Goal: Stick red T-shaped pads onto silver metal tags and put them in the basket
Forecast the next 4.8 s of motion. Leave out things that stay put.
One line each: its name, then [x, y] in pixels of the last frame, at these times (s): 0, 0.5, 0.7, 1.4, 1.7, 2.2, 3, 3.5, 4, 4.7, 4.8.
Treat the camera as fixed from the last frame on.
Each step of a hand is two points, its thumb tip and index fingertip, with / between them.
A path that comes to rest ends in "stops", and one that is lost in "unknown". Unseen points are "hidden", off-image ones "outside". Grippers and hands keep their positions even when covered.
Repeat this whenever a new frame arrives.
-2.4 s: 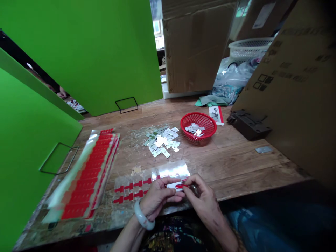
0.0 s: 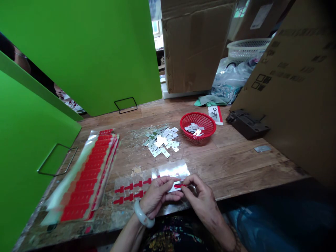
silver metal tag: [175, 186] [173, 184] [171, 182] [171, 181] [171, 182] [171, 182] [170, 182] [171, 184] [169, 184] [198, 124] hidden
red T-shaped pad: [178, 186] [177, 186] [176, 183] [177, 183] [177, 183] [177, 183] [175, 184] [177, 184] [174, 185] [199, 126] hidden
left hand: [176, 181]/[180, 180] [179, 186]/[179, 181] [178, 182]/[176, 178] [176, 182]/[175, 177] [177, 184]/[176, 179] [176, 183]/[175, 178] [175, 183]/[174, 179] [176, 183]/[175, 179] [176, 183]/[175, 179] [167, 176]/[166, 174] [167, 177]/[166, 175]
right hand: [183, 186]/[185, 188] [183, 187]/[184, 188] [182, 186]/[182, 189] [182, 182]/[182, 186] [183, 181]/[183, 184] [183, 181]/[182, 185] [183, 179]/[183, 176] [185, 175]/[180, 185] [177, 178]/[178, 186] [196, 130]/[193, 133] [185, 133]/[185, 135]

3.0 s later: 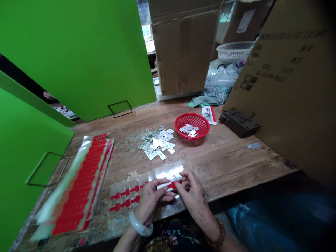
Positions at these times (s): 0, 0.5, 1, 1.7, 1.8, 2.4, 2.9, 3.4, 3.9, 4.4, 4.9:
silver metal tag: [166, 185] [167, 186] [165, 187] [191, 125] hidden hidden hidden hidden hidden hidden hidden
red T-shaped pad: [172, 186] [173, 186] [170, 187] [192, 127] hidden hidden hidden hidden hidden hidden hidden
silver metal tag: [170, 146] [170, 146] [170, 146] [170, 146] [170, 146] [167, 145] [168, 171] [169, 177] [167, 179] [173, 173] [173, 173]
left hand: [171, 186]/[170, 181] [172, 186]/[171, 181] [172, 186]/[171, 182] [164, 179]/[163, 176] [163, 180]/[163, 177] [163, 179]/[163, 178] [160, 171]/[165, 171] [165, 176]/[170, 176] [171, 178]/[169, 180] [177, 170]/[172, 173] [176, 170]/[172, 173]
right hand: [180, 181]/[179, 178] [181, 177]/[177, 187] [173, 181]/[174, 188] [189, 131]/[187, 134] [180, 134]/[179, 136] [170, 148]/[171, 147] [175, 170]/[173, 173] [177, 177]/[178, 171] [187, 175]/[185, 174] [187, 178]/[182, 179] [187, 179]/[183, 174]

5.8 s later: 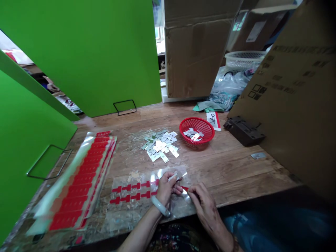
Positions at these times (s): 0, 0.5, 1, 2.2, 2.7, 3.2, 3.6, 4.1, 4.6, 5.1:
silver metal tag: [175, 176] [176, 177] [177, 177] [172, 190] [172, 190] [172, 190] [174, 190] [173, 190] [173, 190] [171, 188]
red T-shaped pad: [185, 188] [184, 187] [189, 192] [177, 191] [177, 190] stops
left hand: [179, 174]/[176, 177] [179, 175]/[176, 177] [179, 177]/[177, 176] [179, 194]/[177, 185] [179, 194]/[177, 185] [178, 194]/[176, 184] [174, 185]/[177, 184] [174, 184]/[176, 184] [174, 183]/[176, 184] [178, 188]/[175, 184]
right hand: [192, 191]/[188, 196] [190, 188]/[188, 193] [194, 191]/[197, 194] [183, 188]/[185, 192] [181, 187]/[185, 193] [181, 188]/[184, 192] [181, 187]/[183, 193] stops

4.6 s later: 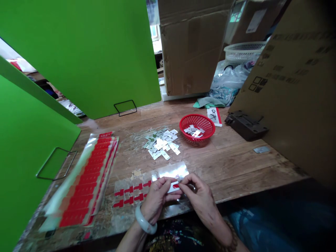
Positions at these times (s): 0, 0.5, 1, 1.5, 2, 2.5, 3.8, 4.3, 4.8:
silver metal tag: [173, 186] [171, 184] [170, 182] [170, 185] [170, 185] [169, 185] [166, 188] [195, 134] hidden
red T-shaped pad: [176, 186] [176, 185] [174, 183] [176, 185] [176, 185] [175, 186] [171, 188] [196, 137] hidden
left hand: [175, 180]/[177, 181] [178, 184]/[176, 181] [175, 182]/[172, 179] [176, 185]/[173, 180] [176, 187]/[173, 182] [176, 187]/[172, 182] [172, 186]/[171, 183] [169, 184]/[169, 178] [174, 186]/[173, 179]
right hand: [181, 184]/[183, 188] [180, 184]/[182, 188] [178, 185]/[180, 191] [181, 182]/[180, 185] [182, 183]/[180, 185] [181, 183]/[179, 185] [173, 183]/[176, 187] [194, 140]/[192, 143] [176, 152]/[178, 151]

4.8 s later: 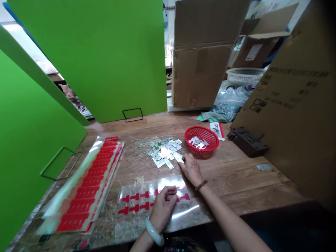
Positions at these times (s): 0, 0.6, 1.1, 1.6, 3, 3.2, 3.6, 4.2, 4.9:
silver metal tag: [179, 158] [173, 185] [170, 179] [172, 178] [174, 177] [174, 176] [174, 179] [176, 191] [177, 192]
left hand: [179, 195]/[178, 189] [173, 184]/[175, 186] [172, 181]/[171, 179] [174, 178]/[174, 179] [174, 177]/[174, 175] [174, 177]/[174, 176] [175, 179]/[175, 175] [177, 195]/[176, 187] [180, 195]/[179, 188]
right hand: [181, 162]/[183, 161] [184, 184]/[181, 189] [189, 185]/[185, 187] [188, 186]/[185, 189] [186, 187]/[185, 192] [185, 191]/[184, 196] [189, 190]/[192, 192] [186, 192]/[188, 195] [187, 192]/[188, 196]

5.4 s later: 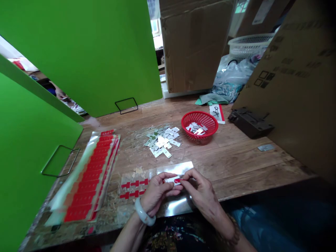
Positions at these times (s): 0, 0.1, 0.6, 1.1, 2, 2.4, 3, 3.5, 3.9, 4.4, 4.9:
left hand: [177, 183]/[177, 176] [177, 183]/[177, 175] [176, 184]/[176, 176] [175, 183]/[176, 175] [177, 179]/[175, 175] [175, 175]/[174, 173] [176, 179]/[172, 176] stops

